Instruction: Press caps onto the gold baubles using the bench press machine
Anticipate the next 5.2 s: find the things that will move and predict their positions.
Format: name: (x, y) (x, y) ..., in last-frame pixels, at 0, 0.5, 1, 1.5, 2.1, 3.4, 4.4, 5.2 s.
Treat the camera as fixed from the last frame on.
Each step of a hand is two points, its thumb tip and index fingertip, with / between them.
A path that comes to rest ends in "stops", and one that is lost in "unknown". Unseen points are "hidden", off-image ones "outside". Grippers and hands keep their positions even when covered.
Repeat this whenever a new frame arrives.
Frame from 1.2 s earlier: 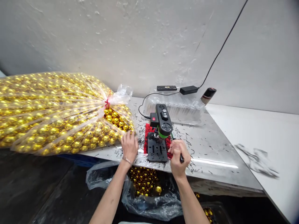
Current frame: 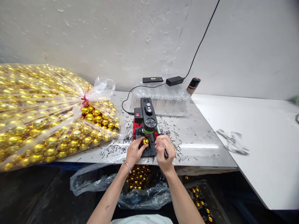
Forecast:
gold bauble: (145, 142) (147, 141) (146, 141) (140, 180) hidden hidden hidden hidden
gold bauble: hidden hidden hidden hidden (116, 126) (147, 141) (146, 168) hidden
left hand: (147, 143)/(146, 138) (147, 143)/(146, 138) (147, 143)/(146, 137) (131, 149)/(130, 140) (118, 125)/(117, 123) (149, 144)/(147, 138) (146, 172)/(148, 161) (118, 133)/(119, 132)
right hand: (160, 142)/(156, 150) (158, 148)/(154, 153) (161, 143)/(158, 152) (161, 140)/(156, 148) (160, 141)/(156, 150) stops

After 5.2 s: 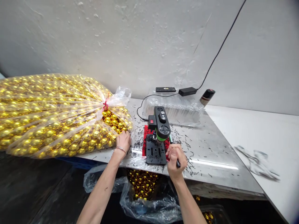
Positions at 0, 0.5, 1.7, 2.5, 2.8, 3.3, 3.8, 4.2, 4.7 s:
gold bauble: hidden (143, 143) (157, 149) (156, 149) (153, 179) hidden hidden hidden hidden
gold bauble: hidden hidden hidden hidden hidden hidden (143, 142) (154, 147) (156, 149)
left hand: (130, 137)/(131, 136) (146, 143)/(142, 137) (157, 151)/(156, 145) (157, 153)/(156, 146) (154, 178)/(154, 167) (132, 130)/(134, 129) (142, 142)/(142, 140) (155, 149)/(153, 143) (157, 151)/(156, 145)

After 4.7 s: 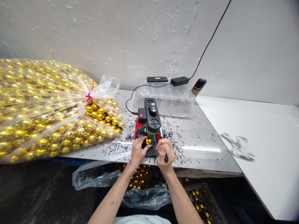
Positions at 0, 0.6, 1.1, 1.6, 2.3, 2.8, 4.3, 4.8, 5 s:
press lever with black handle: (166, 158) (161, 158) (171, 153) (170, 153) stops
gold bauble: (148, 141) (149, 142) (146, 167) hidden hidden hidden hidden hidden hidden
gold bauble: hidden hidden hidden hidden hidden hidden hidden (123, 131) (134, 138)
left hand: (149, 143)/(147, 137) (149, 142)/(148, 137) (144, 169)/(142, 157) (126, 127)/(124, 130) (145, 141)/(144, 136) (150, 143)/(148, 137) (124, 121)/(123, 120) (122, 130)/(122, 126) (135, 138)/(134, 133)
right hand: (161, 146)/(158, 154) (159, 150)/(155, 154) (165, 139)/(160, 148) (164, 141)/(159, 149) (164, 143)/(159, 150) (163, 145)/(158, 151) (164, 140)/(159, 148) stops

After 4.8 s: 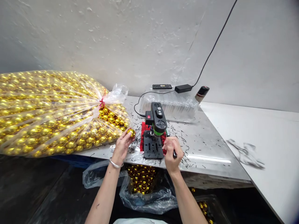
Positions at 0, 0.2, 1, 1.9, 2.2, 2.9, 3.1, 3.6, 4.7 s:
press lever with black handle: (174, 154) (174, 154) (172, 157) (178, 149) (177, 152) (175, 154) (175, 153) (175, 154) (169, 158)
gold bauble: (131, 133) (141, 140) (154, 144) (153, 144) (150, 169) hidden hidden hidden hidden
gold bauble: hidden hidden hidden hidden hidden (128, 127) (136, 135) (149, 142) (154, 144)
left hand: (131, 132)/(130, 128) (142, 139)/(141, 136) (155, 146)/(153, 141) (154, 145)/(153, 140) (151, 173)/(151, 163) (132, 128)/(131, 125) (136, 134)/(137, 131) (151, 144)/(149, 138) (155, 146)/(154, 140)
right hand: (170, 142)/(165, 149) (169, 142)/(164, 149) (168, 147)/(163, 153) (172, 138)/(167, 145) (171, 138)/(166, 146) (169, 141)/(165, 149) (169, 141)/(165, 149) (169, 142)/(165, 149) (167, 150)/(162, 154)

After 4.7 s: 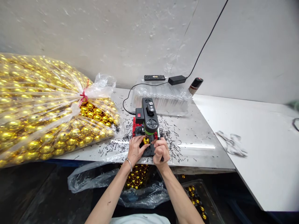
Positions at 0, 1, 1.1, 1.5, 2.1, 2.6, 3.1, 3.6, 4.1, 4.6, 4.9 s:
press lever with black handle: (162, 157) (168, 154) (168, 154) (167, 154) (166, 156) (165, 157) (158, 156) (168, 153) (167, 155) stops
gold bauble: hidden hidden hidden (117, 124) (143, 141) (146, 140) (146, 141) (141, 171) hidden hidden hidden
gold bauble: hidden hidden hidden hidden hidden hidden hidden hidden hidden (109, 117) (126, 140)
left hand: (148, 143)/(146, 137) (118, 129)/(120, 124) (117, 123)/(120, 122) (122, 124)/(121, 120) (145, 143)/(145, 137) (147, 143)/(145, 137) (148, 143)/(146, 137) (142, 177)/(144, 165) (111, 121)/(111, 118) (113, 118)/(110, 114) (124, 141)/(126, 136)
right hand: (160, 149)/(154, 153) (163, 140)/(157, 147) (163, 140)/(156, 146) (162, 142)/(156, 149) (161, 143)/(156, 151) (160, 146)/(156, 153) (156, 150)/(153, 154) (163, 141)/(159, 151) (161, 142)/(157, 151) stops

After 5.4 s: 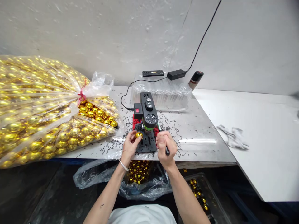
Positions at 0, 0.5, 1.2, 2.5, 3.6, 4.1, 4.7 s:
press lever with black handle: (167, 150) (168, 150) (158, 153) (167, 149) (171, 144) (162, 153) (164, 154)
gold bauble: (139, 135) (146, 137) (146, 137) hidden hidden hidden hidden
gold bauble: hidden hidden hidden (127, 133) (144, 137) stops
left hand: (141, 136)/(137, 131) (148, 140)/(146, 134) (148, 139)/(146, 134) (127, 133)/(128, 129) (146, 139)/(143, 134) stops
right hand: (161, 138)/(156, 147) (160, 137)/(157, 146) (156, 147)/(152, 150) (161, 137)/(156, 145) (163, 129)/(161, 143) (158, 144)/(154, 149) (160, 143)/(156, 150)

